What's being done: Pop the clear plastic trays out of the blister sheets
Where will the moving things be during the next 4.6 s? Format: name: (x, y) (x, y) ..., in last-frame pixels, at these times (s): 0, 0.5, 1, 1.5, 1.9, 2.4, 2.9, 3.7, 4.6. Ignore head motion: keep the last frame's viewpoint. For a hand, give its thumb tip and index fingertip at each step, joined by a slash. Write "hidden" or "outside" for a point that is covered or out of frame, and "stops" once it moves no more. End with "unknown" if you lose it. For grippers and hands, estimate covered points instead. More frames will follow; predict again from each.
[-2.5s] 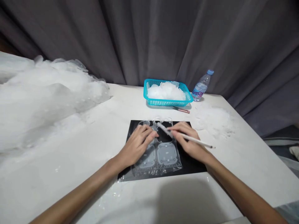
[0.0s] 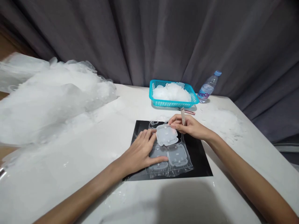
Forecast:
white craft knife: (183, 117) (178, 118) (178, 109) (184, 111) (180, 147) (178, 149) (178, 151) (184, 148) (176, 143)
small clear plastic tray: (167, 135) (163, 134) (166, 120) hidden hidden hidden hidden hidden hidden
left hand: (167, 158)/(163, 136) (165, 147)/(158, 124) (159, 148)/(158, 128) (157, 155)/(157, 139) (158, 159)/(158, 134) (159, 158)/(158, 134) (160, 158)/(159, 134) (159, 158)/(159, 134) (159, 157)/(159, 125)
right hand: (171, 125)/(169, 126) (167, 126)/(168, 125) (170, 111)/(169, 112) (180, 101)/(169, 109) (164, 147)/(163, 146) (164, 150)/(161, 151) (164, 151)/(160, 151) (169, 148)/(168, 151) (161, 140)/(158, 141)

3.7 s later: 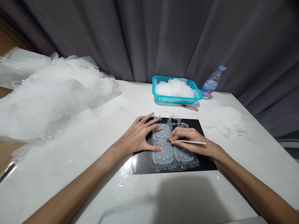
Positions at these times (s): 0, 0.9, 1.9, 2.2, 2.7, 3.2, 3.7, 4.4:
white craft knife: (189, 142) (181, 137) (187, 122) (187, 119) (191, 133) (162, 163) (164, 159) (189, 111)
clear plastic blister sheet: (173, 147) (172, 145) (171, 144) (171, 144) (171, 147) (169, 138) (170, 134) (171, 137)
small clear plastic tray: (161, 133) (159, 130) (163, 131) (163, 129) (160, 141) (157, 139) (158, 141) (175, 115)
left hand: (164, 152)/(162, 129) (164, 151)/(163, 120) (157, 136)/(150, 135) (158, 136)/(147, 136) (154, 141)/(149, 140) (154, 143)/(150, 144) (153, 141)/(150, 139) (151, 139)/(144, 135)
right hand: (174, 142)/(173, 145) (166, 134)/(162, 136) (169, 127)/(169, 131) (169, 120)/(170, 125) (172, 142)/(169, 148) (153, 147)/(157, 147) (158, 142)/(161, 144) (184, 107)/(185, 110)

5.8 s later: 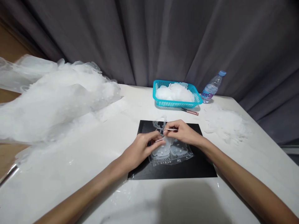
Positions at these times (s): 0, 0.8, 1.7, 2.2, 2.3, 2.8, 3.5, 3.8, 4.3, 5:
white craft knife: (171, 129) (173, 131) (173, 137) (182, 126) (179, 136) (181, 125) stops
small clear plastic tray: (164, 144) (158, 139) (164, 146) (161, 142) (162, 142) (162, 139) (168, 135) (169, 136) stops
left hand: (164, 142)/(161, 145) (160, 136)/(157, 131) (166, 146)/(169, 145) (165, 136)/(162, 137) (166, 136)/(163, 137) (165, 136)/(162, 131) (161, 132)/(163, 125) (165, 142)/(167, 127) (167, 145)/(167, 127) (167, 149)/(166, 127)
right hand: (166, 135)/(166, 137) (167, 134)/(168, 134) (169, 134)/(168, 135) (171, 126)/(171, 125) (169, 137)/(166, 132) (170, 129)/(167, 127) (171, 128)/(171, 130) stops

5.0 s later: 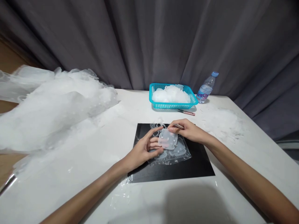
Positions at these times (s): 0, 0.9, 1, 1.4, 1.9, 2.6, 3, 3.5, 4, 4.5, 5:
white craft knife: (179, 126) (182, 119) (180, 122) (178, 124) (181, 124) (171, 85) (186, 120) (189, 136) (203, 142) (201, 143) (196, 145)
clear plastic blister sheet: (170, 152) (170, 152) (170, 152) (170, 152) (170, 152) (170, 152) (170, 152) (173, 141) (167, 133) (165, 132) (163, 134)
small clear plastic tray: (168, 139) (166, 136) (167, 136) (165, 138) (163, 135) (160, 90) hidden hidden hidden hidden hidden
small clear plastic tray: (178, 149) (178, 149) (178, 149) (178, 149) (178, 149) (178, 149) (178, 149) (179, 144) (173, 136) stops
left hand: (164, 151)/(163, 129) (163, 146)/(161, 128) (163, 146)/(161, 127) (161, 139)/(161, 128) (160, 136)/(162, 129) (158, 134)/(158, 128) (158, 134)/(158, 133) (167, 153)/(174, 145) (163, 146)/(167, 135) (171, 162)/(177, 145) (171, 163)/(176, 147)
right hand: (167, 130)/(170, 134) (170, 120)/(167, 123) (169, 124)/(167, 126) (169, 131)/(166, 132) (168, 129)/(170, 132) (169, 86)/(169, 90) (187, 121)/(183, 121) (185, 129)/(185, 131) (197, 136)/(182, 141) (181, 143)/(180, 142) (179, 147)/(176, 147)

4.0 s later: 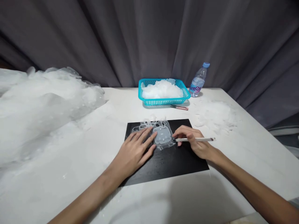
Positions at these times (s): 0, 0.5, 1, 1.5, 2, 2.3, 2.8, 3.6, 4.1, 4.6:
white craft knife: (194, 139) (193, 140) (188, 143) (186, 144) (187, 145) (189, 143) (191, 140) (189, 153) (186, 122) (181, 161)
clear plastic blister sheet: (153, 134) (151, 133) (150, 135) (150, 136) (151, 135) (151, 135) (151, 135) (150, 135) (148, 136) (141, 134)
small clear plastic tray: (163, 135) (162, 134) (162, 135) (162, 135) (162, 135) (162, 135) (162, 135) (161, 135) (164, 123) (150, 142)
left hand: (154, 146)/(158, 134) (164, 162)/(169, 144) (163, 164)/(169, 146) (163, 164)/(169, 146) (163, 163)/(169, 146) (163, 164)/(169, 146) (163, 164)/(169, 146) (162, 164)/(166, 145) (159, 165)/(166, 145) (149, 133)/(152, 149)
right hand: (187, 134)/(174, 140) (173, 142)/(172, 140) (171, 146)/(168, 147) (171, 147)/(166, 147) (172, 146)/(166, 148) (174, 145)/(169, 146) (176, 144)/(173, 144) (169, 143)/(164, 141) (170, 117)/(169, 121) (162, 152)/(152, 147)

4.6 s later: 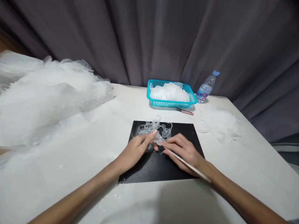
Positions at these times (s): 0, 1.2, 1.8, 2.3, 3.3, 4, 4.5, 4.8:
white craft knife: (187, 164) (177, 160) (184, 153) (183, 153) (190, 143) (171, 134) (177, 133) (181, 133)
clear plastic blister sheet: (152, 131) (157, 132) (157, 132) (157, 132) (157, 132) (154, 134) (161, 131) (162, 130)
small clear plastic tray: (158, 141) (158, 142) (158, 142) (159, 145) (156, 153) (156, 147) (157, 147) (157, 139)
left hand: (157, 131)/(156, 148) (167, 146)/(162, 144) (165, 145)/(163, 146) (166, 144)/(166, 147) (167, 145)/(161, 159) (160, 150)/(159, 145) (165, 149)/(161, 148) (160, 144)/(162, 143)
right hand: (167, 152)/(159, 146) (168, 148)/(170, 150) (174, 147)/(174, 148) (169, 148)/(172, 151) (178, 144)/(186, 144) (155, 142)/(163, 143) (160, 135)/(165, 139) (163, 134)/(168, 139)

